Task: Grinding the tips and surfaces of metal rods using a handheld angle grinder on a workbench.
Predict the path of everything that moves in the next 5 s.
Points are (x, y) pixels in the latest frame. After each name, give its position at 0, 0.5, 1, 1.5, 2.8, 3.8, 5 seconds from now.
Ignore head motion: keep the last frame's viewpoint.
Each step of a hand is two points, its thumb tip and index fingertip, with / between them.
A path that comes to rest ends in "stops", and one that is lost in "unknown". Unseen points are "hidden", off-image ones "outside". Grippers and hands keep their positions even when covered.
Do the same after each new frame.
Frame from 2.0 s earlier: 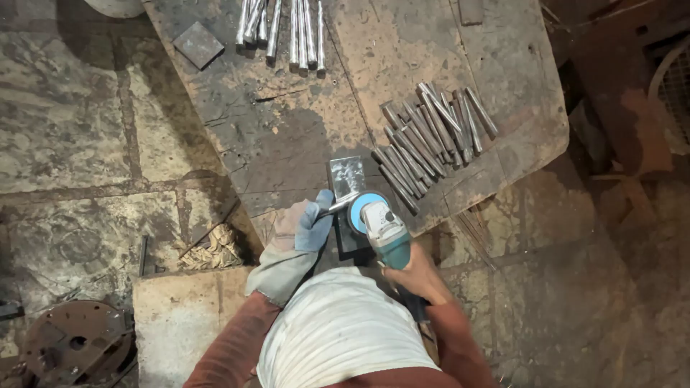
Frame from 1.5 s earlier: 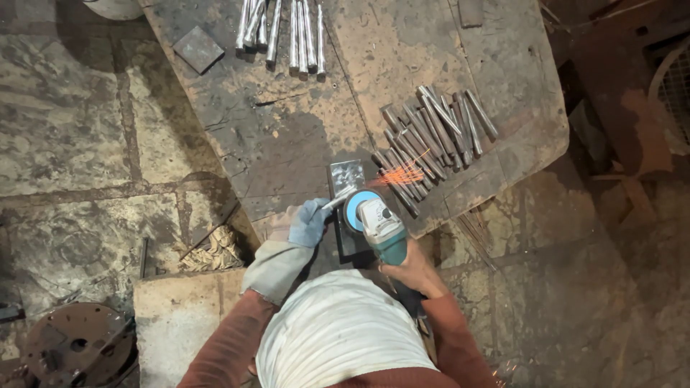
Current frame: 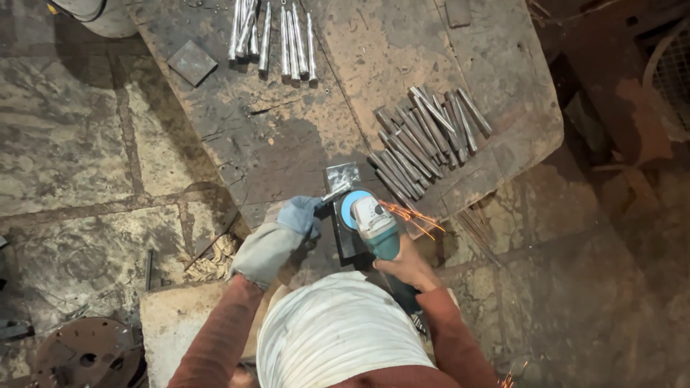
teal angle grinder with blue disc: (378, 230) (382, 227) (380, 222) (395, 222) (407, 256) (400, 229) (394, 224)
shiny tapered metal rod: (332, 196) (331, 201) (334, 189) (331, 191) (348, 224) stops
left hand: (318, 204)/(323, 201) (328, 201)/(323, 202) (315, 195)/(319, 199) (332, 205)/(330, 212) (326, 224)/(332, 230) (327, 224)/(329, 244) (331, 233)/(331, 244)
right hand: (377, 266)/(379, 250) (377, 264)/(382, 246) (375, 257)/(380, 246) (387, 259)/(390, 241) (395, 291)/(406, 268) (393, 263)/(402, 247) (387, 259)/(397, 241)

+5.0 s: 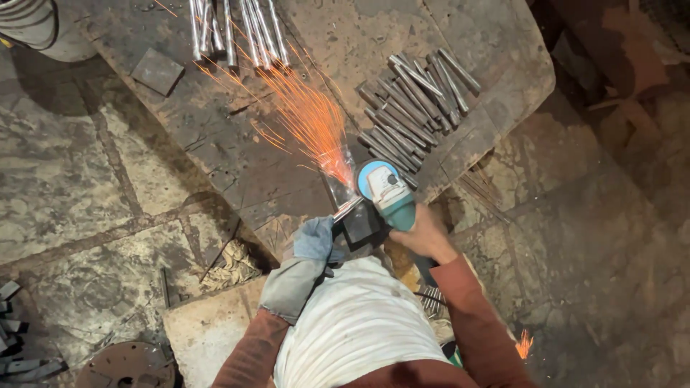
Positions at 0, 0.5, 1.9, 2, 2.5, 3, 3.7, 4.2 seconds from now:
teal angle grinder with blue disc: (392, 197) (396, 197) (404, 188) (415, 194) (407, 205) (402, 200) (422, 203) (416, 218)
left hand: (329, 218)/(331, 228) (328, 219)/(326, 238) (325, 212)/(332, 226) (305, 214)/(311, 225) (304, 218)/(309, 228) (330, 218)/(334, 226) (332, 225)/(332, 226) (331, 228)/(329, 224)
right hand: (390, 234)/(398, 214) (393, 233)/(398, 218) (404, 223)/(410, 204) (411, 229)/(415, 206) (406, 242)/(411, 231) (399, 238)/(404, 219) (417, 240)/(420, 217) (410, 254)/(409, 233)

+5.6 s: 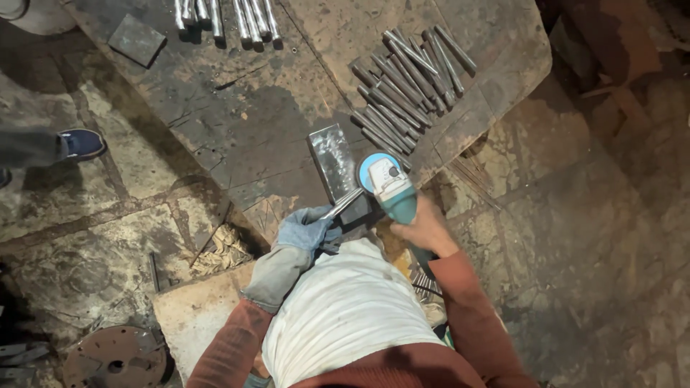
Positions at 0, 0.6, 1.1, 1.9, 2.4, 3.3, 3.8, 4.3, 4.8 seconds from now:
teal angle grinder with blue disc: (395, 191) (388, 196) (389, 199) (380, 211) (377, 213) (394, 236) (390, 239) (395, 233) (400, 218)
left hand: (330, 217)/(331, 213) (332, 218)/(320, 224) (334, 217)/(327, 223) (333, 219)/(331, 225) (332, 221)/(332, 216) (331, 220)/(326, 224) (334, 224)/(329, 230) (337, 228)/(334, 233) (336, 224)/(331, 222)
right hand: (392, 226)/(401, 197) (383, 235)/(395, 197) (387, 234)/(398, 202) (385, 247)/(392, 214) (384, 250)/(389, 222) (395, 273)/(390, 242) (394, 278)/(394, 242) (396, 271)/(395, 244) (400, 256)/(393, 234)

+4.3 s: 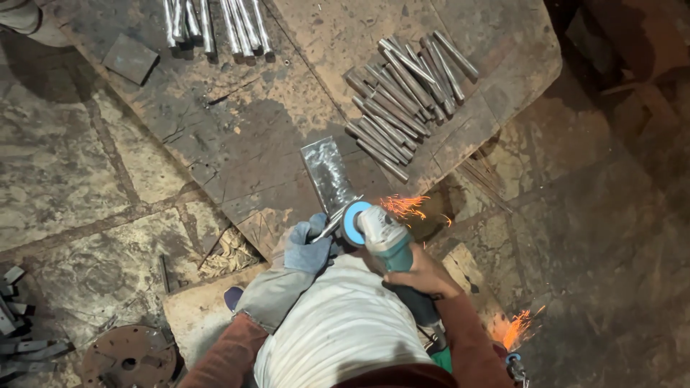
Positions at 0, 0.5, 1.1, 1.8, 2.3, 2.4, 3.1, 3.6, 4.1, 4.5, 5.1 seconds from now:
teal angle grinder with blue disc: (388, 240) (394, 226) (382, 235) (371, 231) (378, 238) (381, 235) (368, 226) (369, 225) (379, 233) stops
shiny tapered metal rod: (336, 220) (335, 217) (335, 205) (329, 202) (326, 197) (324, 199) (317, 205) (323, 197) (321, 206) (320, 208) (326, 198)
left hand: (328, 235)/(326, 239) (329, 231)/(323, 229) (315, 219)/(310, 217) (312, 211)/(312, 209) (316, 209)/(310, 207) (314, 206)/(307, 209) (311, 212)/(307, 204) (302, 204)/(305, 207) (308, 216)/(308, 212) (310, 220)/(307, 209) (303, 199)/(305, 202)
right hand: (388, 280)/(388, 251) (391, 264)/(386, 241) (380, 274)/(381, 251) (372, 269)/(374, 233) (379, 277)/(380, 247) (380, 275)/(379, 251) (371, 263)/(369, 232) (371, 266)/(370, 237) (377, 272)/(375, 247) (375, 267)/(375, 246) (376, 269)/(376, 240)

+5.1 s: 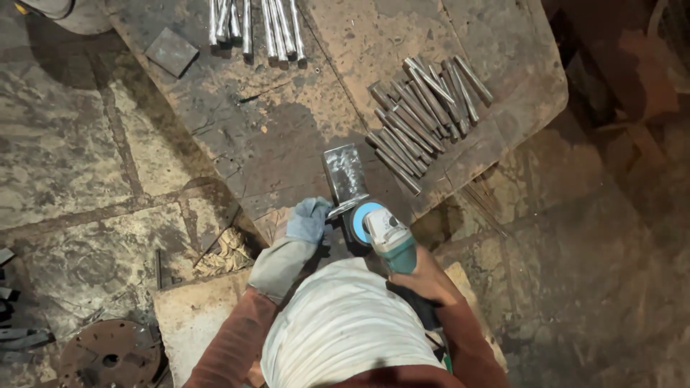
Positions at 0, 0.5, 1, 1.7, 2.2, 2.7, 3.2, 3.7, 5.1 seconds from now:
teal angle grinder with blue disc: (392, 240) (395, 236) (390, 229) (392, 239) (385, 228) (386, 224) (391, 231) (380, 226) (404, 231)
shiny tapered metal rod: (346, 206) (341, 212) (341, 207) (338, 208) (332, 210) (339, 202) (336, 206) (333, 205) (262, 0)
left hand: (324, 205)/(325, 209) (330, 216)/(328, 216) (324, 215)/(327, 212) (328, 218)/(320, 223) (329, 214)/(318, 220) (322, 202)/(320, 208) (330, 210)/(323, 213) (329, 209)/(335, 207) (258, 37)/(269, 39)
right hand: (391, 278)/(391, 250) (391, 273)/(391, 254) (389, 268)/(386, 244) (389, 277)/(389, 255) (383, 264)/(383, 241) (385, 262)/(384, 242) (388, 269)/(388, 242) (381, 263)/(380, 236) (395, 265)/(399, 238)

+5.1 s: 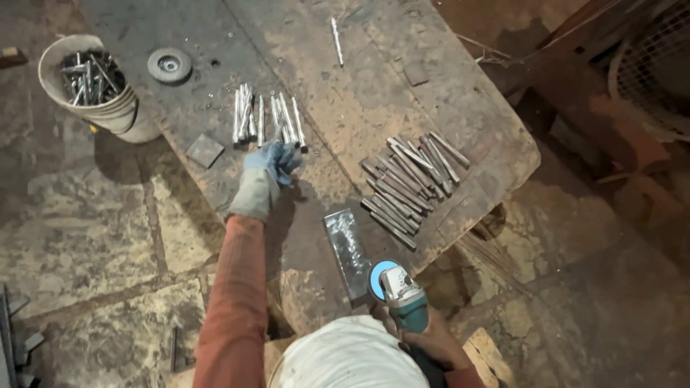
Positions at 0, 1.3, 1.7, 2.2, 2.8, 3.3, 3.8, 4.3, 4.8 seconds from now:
teal angle grinder with blue disc: (406, 299) (422, 314) (424, 313) (415, 299) (411, 293) (426, 284) (409, 278) (384, 234) (376, 222)
shiny tapered metal rod: (276, 121) (263, 113) stops
dull steel rod: (392, 231) (392, 231) (385, 211) (310, 240) (337, 250) (332, 253) (311, 256) (302, 251) (298, 247)
left hand: (274, 145)/(282, 145) (399, 221)/(394, 222) (392, 219)/(403, 208) (310, 251)/(314, 243) (322, 272)/(323, 268) (315, 268)/(318, 269) (300, 273)/(314, 281) (305, 272)/(320, 270) (315, 267)/(326, 272)
right hand: (401, 334)/(403, 306) (413, 350)/(419, 324) (417, 350)/(422, 334) (412, 337)/(412, 316) (406, 334)/(406, 315) (425, 310)/(418, 297) (412, 316)/(410, 295) (390, 265)/(400, 241) (375, 251)/(392, 228)

